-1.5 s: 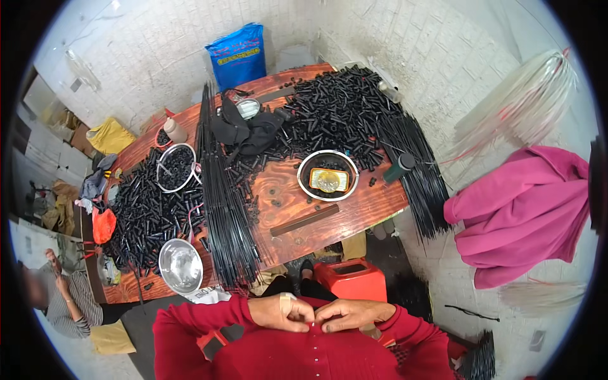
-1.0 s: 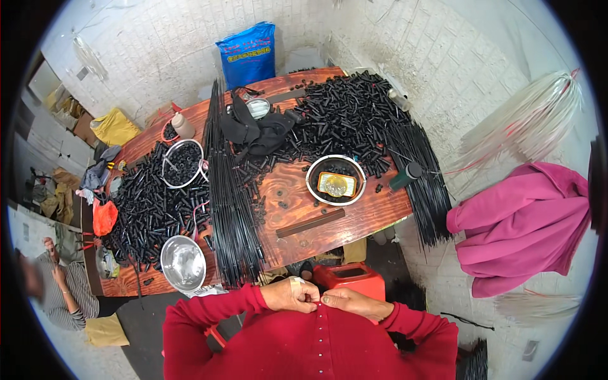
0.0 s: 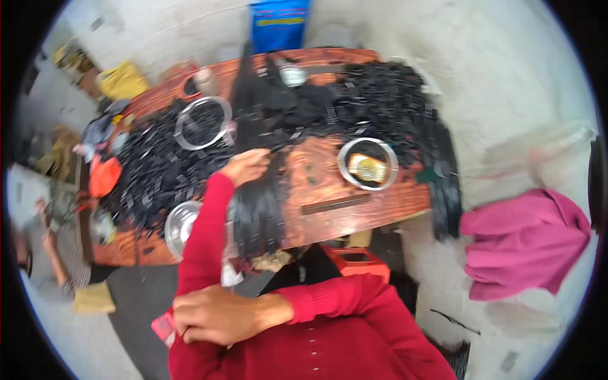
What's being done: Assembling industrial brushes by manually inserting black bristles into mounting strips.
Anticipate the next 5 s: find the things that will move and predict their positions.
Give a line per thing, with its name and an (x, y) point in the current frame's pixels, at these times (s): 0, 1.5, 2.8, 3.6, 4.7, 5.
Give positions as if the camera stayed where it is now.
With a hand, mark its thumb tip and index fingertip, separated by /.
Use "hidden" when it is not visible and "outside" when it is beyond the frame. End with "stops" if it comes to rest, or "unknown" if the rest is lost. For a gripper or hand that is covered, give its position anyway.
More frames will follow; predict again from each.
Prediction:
left hand: (259, 155)/(266, 152) (238, 177)/(237, 172) (295, 210)/(296, 206) (354, 227)/(354, 226) (356, 209)/(357, 207) (355, 209)/(356, 208)
right hand: (191, 340)/(185, 330) (260, 243)/(260, 233) (324, 276)/(312, 273) (449, 183)/(450, 178) (416, 195)/(416, 189) (365, 174)/(369, 154)

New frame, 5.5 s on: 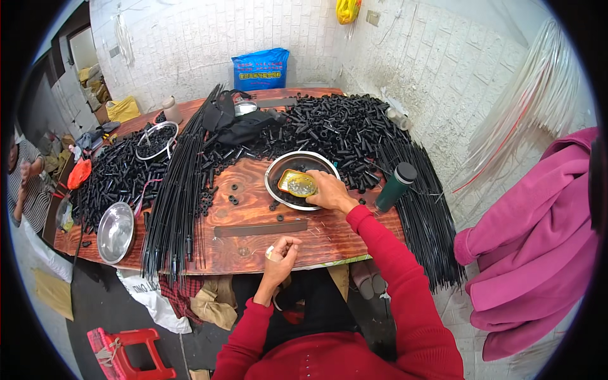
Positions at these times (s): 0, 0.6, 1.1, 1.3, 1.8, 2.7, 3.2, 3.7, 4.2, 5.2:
yellow tray of small metal parts: (298, 183) (348, 217) (347, 221) stops
bunch of thin black rods: hidden hidden hidden hidden hidden (421, 212) (419, 208) (419, 208) (423, 204) (476, 89)
right hand: (309, 198)/(309, 171) (358, 236)/(360, 207) (356, 237)/(364, 214) (394, 227)/(401, 217) (424, 209)/(428, 210) (417, 209)/(424, 211) (414, 204)/(420, 205) (410, 201)/(420, 204) (419, 200)/(424, 200) (472, 77)/(464, 85)

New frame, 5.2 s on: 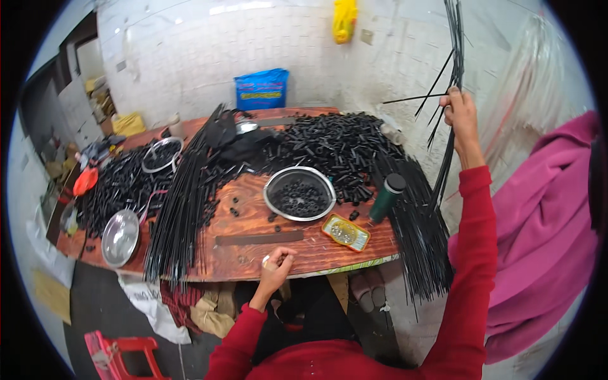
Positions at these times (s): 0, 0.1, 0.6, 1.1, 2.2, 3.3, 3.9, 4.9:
bunch of thin black rods: (456, 98) (439, 90) (244, 161) (262, 140) (226, 195) (216, 153) (214, 159) (211, 175)
left hand: (290, 255)/(291, 253) (287, 254)/(289, 252) (245, 265)/(247, 257) (244, 217)/(246, 210) (253, 247)/(244, 211) (248, 230)/(243, 216) (253, 239)/(243, 224) (241, 250)/(249, 256)
right hand: (451, 86)/(445, 95) (434, 77)/(425, 84) (239, 159)/(237, 164) (267, 165)/(264, 166) (238, 211)/(231, 221) (215, 169)/(210, 170) (223, 200)/(216, 198) (223, 204)/(233, 209)

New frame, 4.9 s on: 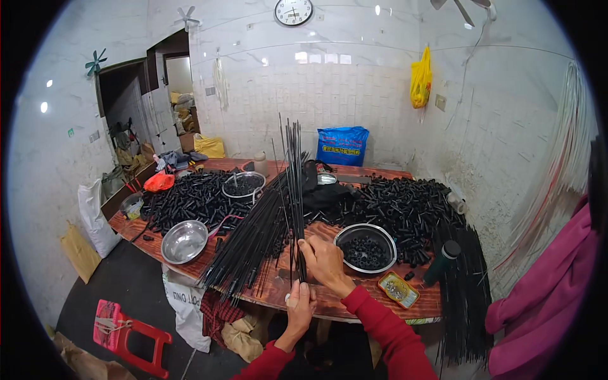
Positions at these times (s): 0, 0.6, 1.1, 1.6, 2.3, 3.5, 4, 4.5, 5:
bunch of thin black rods: (296, 214) (302, 214) (297, 223) (286, 216) (305, 220) (325, 218) (313, 225) (301, 222) (302, 217)
thin black hinged rod: hidden hidden (347, 176) (507, 177) (480, 242) hidden hidden hidden hidden
thin black hinged rod: hidden hidden hidden hidden hidden hidden (391, 162) (500, 190) (464, 266)
left hand: (304, 282)/(309, 290) (306, 280)/(313, 286) (306, 275)/(310, 277) (291, 263)/(300, 261) (305, 265)/(311, 258) (320, 277)/(324, 277) (313, 274)/(316, 277) (301, 269)/(306, 269) (303, 270)/(308, 265)
right hand: (302, 240)/(308, 246) (309, 238)/(319, 247) (349, 210)/(344, 212) (503, 189)/(504, 197) (483, 237)/(480, 241) (329, 237)/(339, 246) (378, 200)/(371, 206) (497, 203)/(499, 210) (460, 267)/(463, 270)

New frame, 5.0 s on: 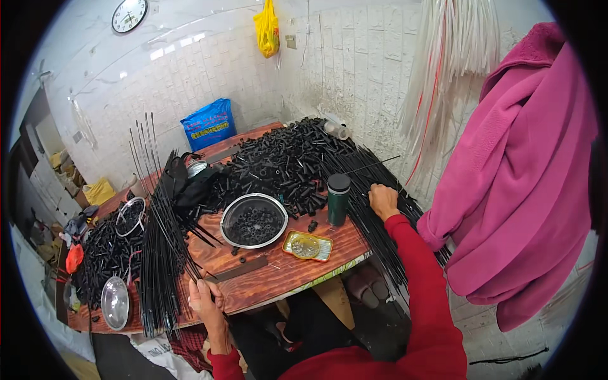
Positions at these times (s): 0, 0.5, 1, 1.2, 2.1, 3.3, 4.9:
bunch of thin black rods: (171, 228) (174, 229) (191, 222) (177, 193) (189, 271) (227, 282) (246, 286)
left hand: (200, 279)/(203, 270) (204, 281)/(210, 274) (229, 285)/(231, 280) (214, 266)/(217, 265) (281, 348)/(285, 341) (302, 357)/(305, 351) (218, 330)/(216, 327)
right hand: (369, 192)/(375, 193) (364, 159)/(361, 159) (189, 250)/(188, 251) (174, 235)/(170, 237) (217, 320)/(203, 307) (252, 335)/(249, 330) (270, 308)/(268, 313)

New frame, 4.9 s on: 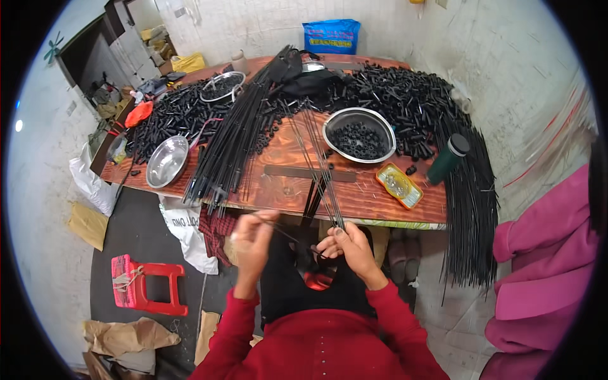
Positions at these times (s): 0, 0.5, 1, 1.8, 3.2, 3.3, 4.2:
bunch of thin black rods: (326, 195) (321, 204) (309, 212) (311, 226) (331, 218) (331, 224) (265, 247)
single thin black rod: (280, 231) (212, 227) (293, 215) hidden hidden hidden hidden
red plastic stool: (318, 278) (318, 278) (318, 278) (318, 278) (335, 297) (333, 297) (341, 327)
left hand: (273, 226)/(274, 222) (225, 203)/(220, 201) (287, 188)/(284, 187) (295, 205)/(292, 199) (294, 308)/(300, 304) (293, 292)/(300, 288) (281, 279)/(287, 279)
right hand: (338, 228)/(330, 232) (331, 226)/(322, 232) (313, 225)/(305, 230) (314, 237)/(305, 243) (341, 241)/(339, 248) (344, 245)/(343, 253) (311, 266)/(309, 270)

